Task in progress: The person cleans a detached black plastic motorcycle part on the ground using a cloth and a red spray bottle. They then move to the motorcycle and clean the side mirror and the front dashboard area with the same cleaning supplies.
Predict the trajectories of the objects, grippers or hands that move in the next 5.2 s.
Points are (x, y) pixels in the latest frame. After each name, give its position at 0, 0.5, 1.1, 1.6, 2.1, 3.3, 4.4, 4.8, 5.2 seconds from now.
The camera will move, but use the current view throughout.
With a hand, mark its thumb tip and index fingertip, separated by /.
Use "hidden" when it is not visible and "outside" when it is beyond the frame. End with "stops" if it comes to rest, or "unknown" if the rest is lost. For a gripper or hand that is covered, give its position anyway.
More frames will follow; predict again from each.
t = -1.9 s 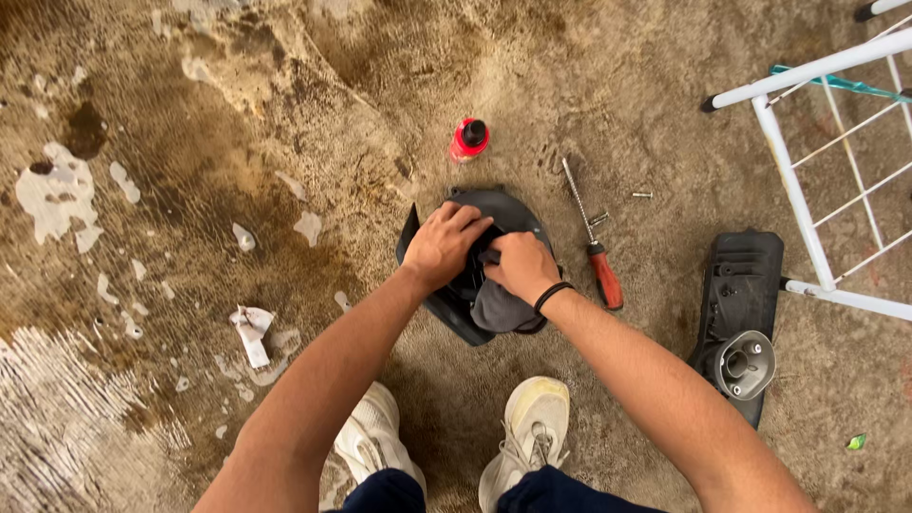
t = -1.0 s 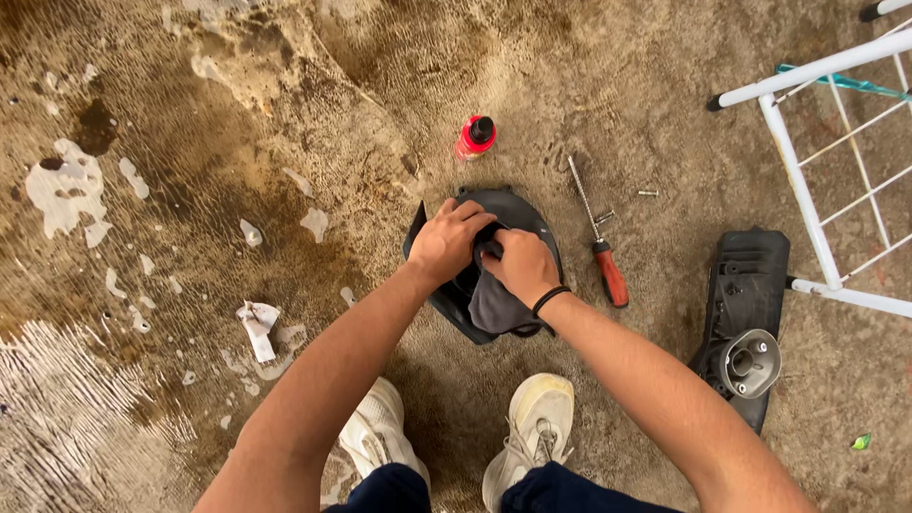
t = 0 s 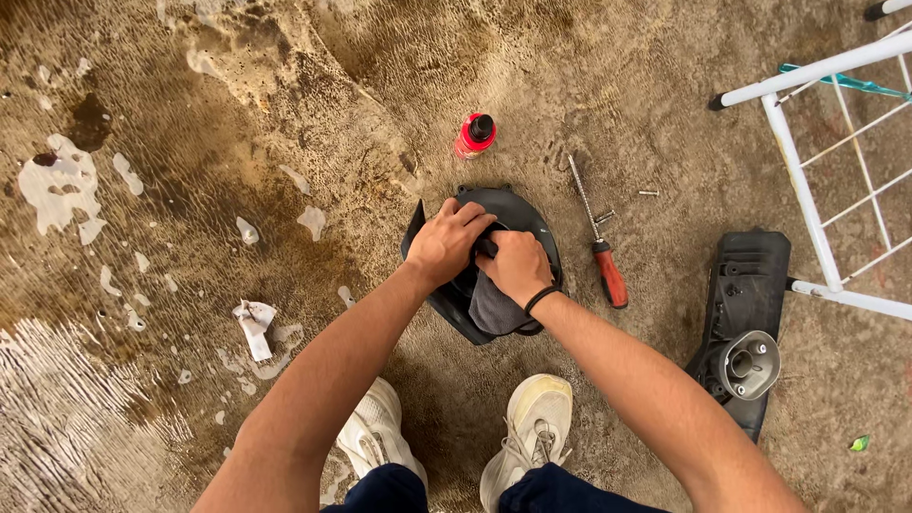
black plastic fan cover: (484, 261) (484, 262) (484, 259) (483, 269) (488, 273) stops
dark gray cloth: (496, 304) (496, 308) (496, 303) (518, 311) (515, 305) (508, 318) (498, 332) (487, 330) (479, 331)
right hand: (481, 259)/(490, 252) (478, 257)/(483, 248) (481, 253)/(485, 243) (495, 281)/(488, 261) (483, 297)/(477, 271) (484, 288)/(482, 263) (475, 299)/(472, 286) (464, 282)/(472, 261) (458, 290)/(466, 274)

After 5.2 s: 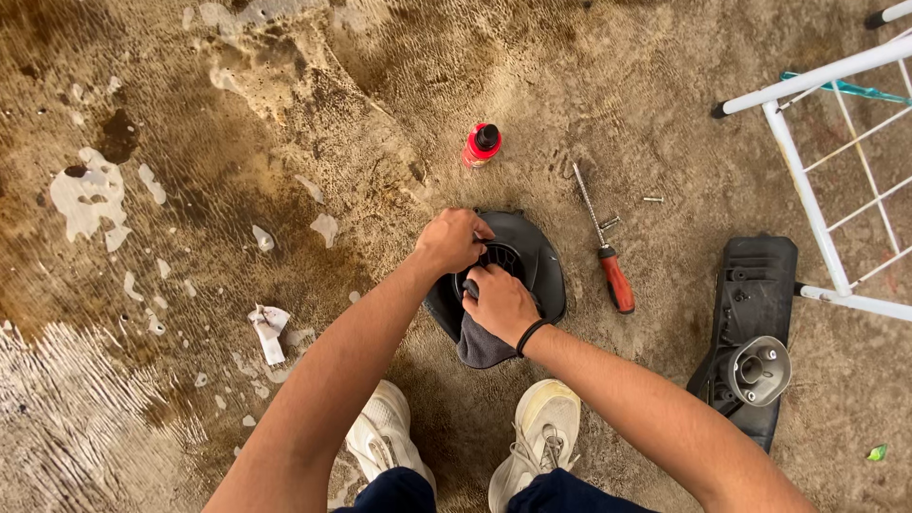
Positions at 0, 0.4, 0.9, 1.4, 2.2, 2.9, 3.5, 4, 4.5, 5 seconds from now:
dark gray cloth: (486, 336) (487, 332) (483, 323) (508, 318) (515, 318) (499, 331) (507, 325) (518, 325) (511, 321) (518, 319)
right hand: (466, 294)/(474, 279) (466, 288)/(467, 283) (473, 270)/(478, 258) (483, 284)/(479, 271) (491, 294)/(484, 288) (479, 287)/(492, 275) (495, 289)/(493, 259) (519, 295)/(512, 274) (503, 285)/(502, 259) (504, 283)/(489, 269)

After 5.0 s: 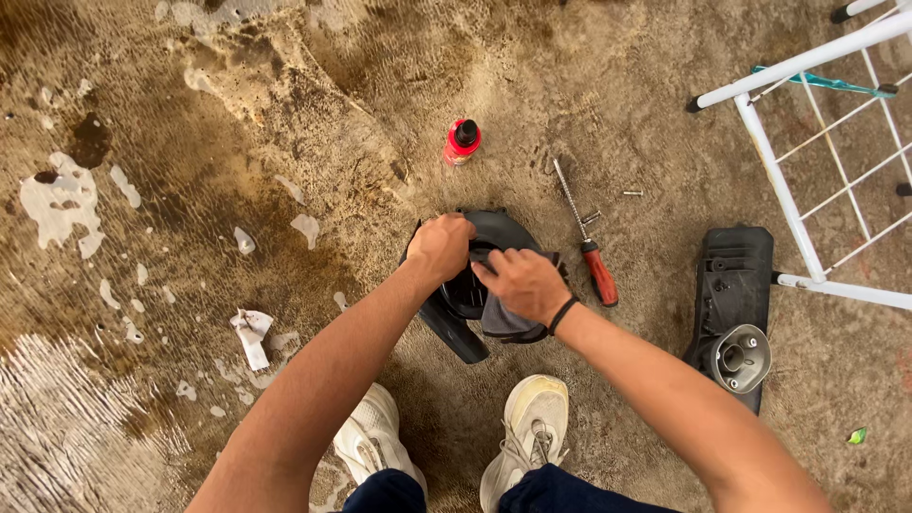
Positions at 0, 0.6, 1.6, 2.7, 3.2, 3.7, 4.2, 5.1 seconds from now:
black plastic fan cover: (473, 281) (471, 281) (473, 272) (479, 247) stops
dark gray cloth: (509, 315) (507, 320) (520, 320) (526, 283) (521, 302) (541, 310) (516, 310) (500, 322)
left hand: (464, 247)/(470, 240) (458, 243)/(468, 240) (461, 249)/(470, 238) (449, 216)/(458, 201) (448, 218)/(456, 204) (444, 218)/(455, 200) (447, 218)/(457, 207) (437, 213)/(453, 204)
right hand: (494, 279)/(478, 266) (500, 280)/(496, 259) (513, 299)/(509, 290) (467, 289)/(465, 266) (494, 295)/(486, 278) (518, 313)/(506, 298) (480, 309)/(477, 301) (482, 309)/(479, 296)

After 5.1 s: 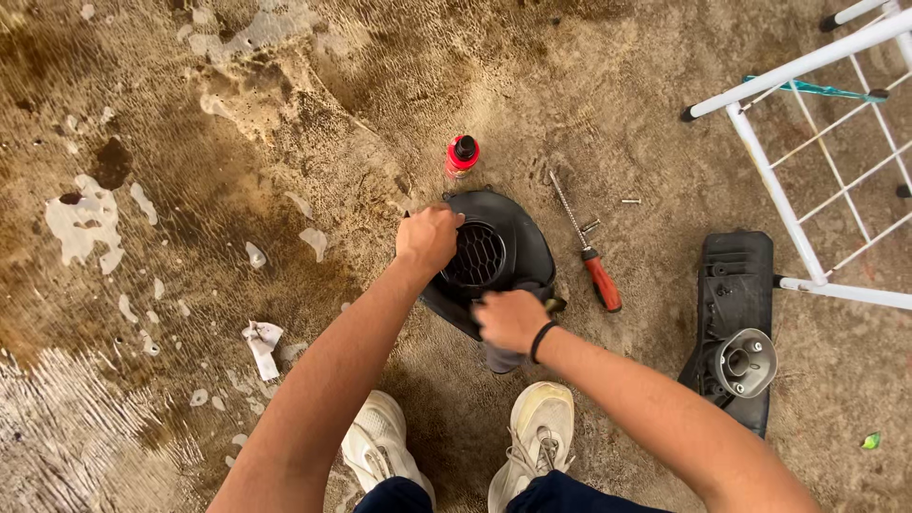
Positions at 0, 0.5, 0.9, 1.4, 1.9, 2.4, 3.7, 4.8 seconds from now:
black plastic fan cover: (480, 262) (476, 254) (463, 261) (454, 264) (453, 263) (458, 267) (428, 299) (428, 299)
dark gray cloth: (509, 339) (517, 309) (515, 300) (527, 299) (534, 267) (531, 261) (470, 231) (468, 289)
red spray bottle: (462, 155) (462, 155) (462, 155) (462, 155) (462, 155) (462, 155) (462, 155) (474, 182)
left hand: (445, 231)/(461, 223) (443, 224)/(457, 211) (441, 231)/(454, 216) (446, 229)/(458, 212) (450, 228)/(455, 215) (454, 234)/(463, 219) (480, 240)/(454, 196) (475, 306)/(384, 160)
right hand: (490, 326)/(487, 313) (514, 301)/(500, 267) (521, 269)/(525, 238) (529, 249)/(533, 216) (527, 219)/(526, 203) (514, 218)/(507, 197) (456, 188)/(453, 172) (467, 228)/(503, 120)

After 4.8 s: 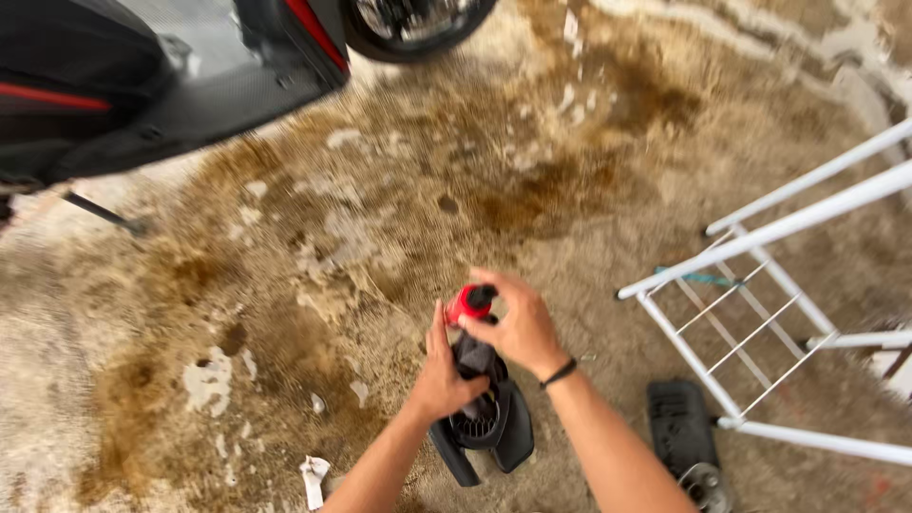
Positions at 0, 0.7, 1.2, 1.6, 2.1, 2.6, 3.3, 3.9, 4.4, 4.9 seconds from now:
dark gray cloth: (477, 370) outside hidden hidden hidden hidden hidden hidden hidden hidden
red spray bottle: (469, 305) outside hidden hidden hidden hidden hidden hidden hidden hidden
left hand: (483, 382)/(431, 304) outside unknown

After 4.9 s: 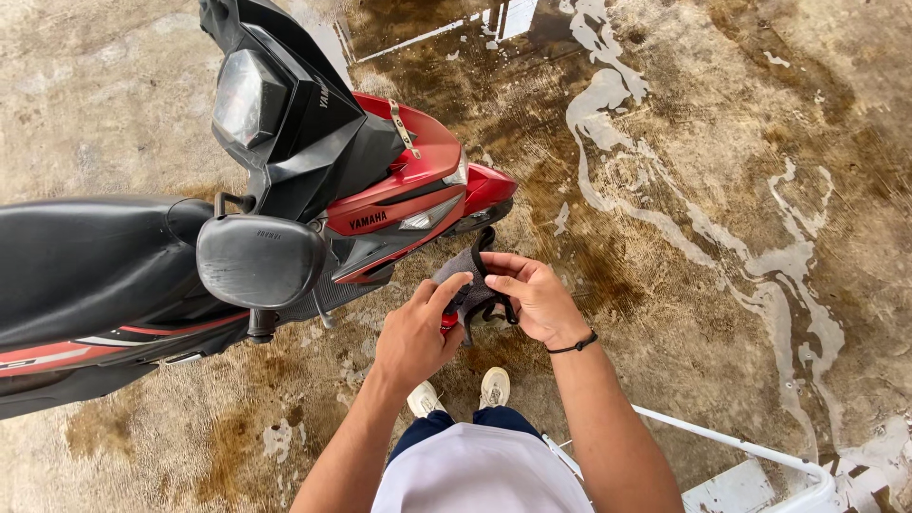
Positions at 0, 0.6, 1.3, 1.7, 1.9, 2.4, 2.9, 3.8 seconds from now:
dark gray cloth: (472, 282) (472, 287) (451, 286) (434, 294) (434, 293) (422, 295) (463, 300) (435, 264)
red spray bottle: (446, 321) (444, 357) (449, 356) (450, 365) (450, 376) (426, 363) (437, 377) (394, 343)
left hand: (458, 330)/(461, 273) (488, 351)/(441, 285) (411, 304)/(433, 291) (397, 317)/(417, 297) (396, 318)/(413, 296) (385, 314)/(398, 297) (421, 339)/(426, 298) (424, 322)/(396, 298)
right hand: (491, 277)/(479, 258) (480, 290)/(478, 266) (490, 315)/(497, 282) (489, 320)/(499, 283) (487, 320)/(494, 296) (467, 340)/(460, 316) (498, 296)/(493, 282) (440, 232)/(442, 204)

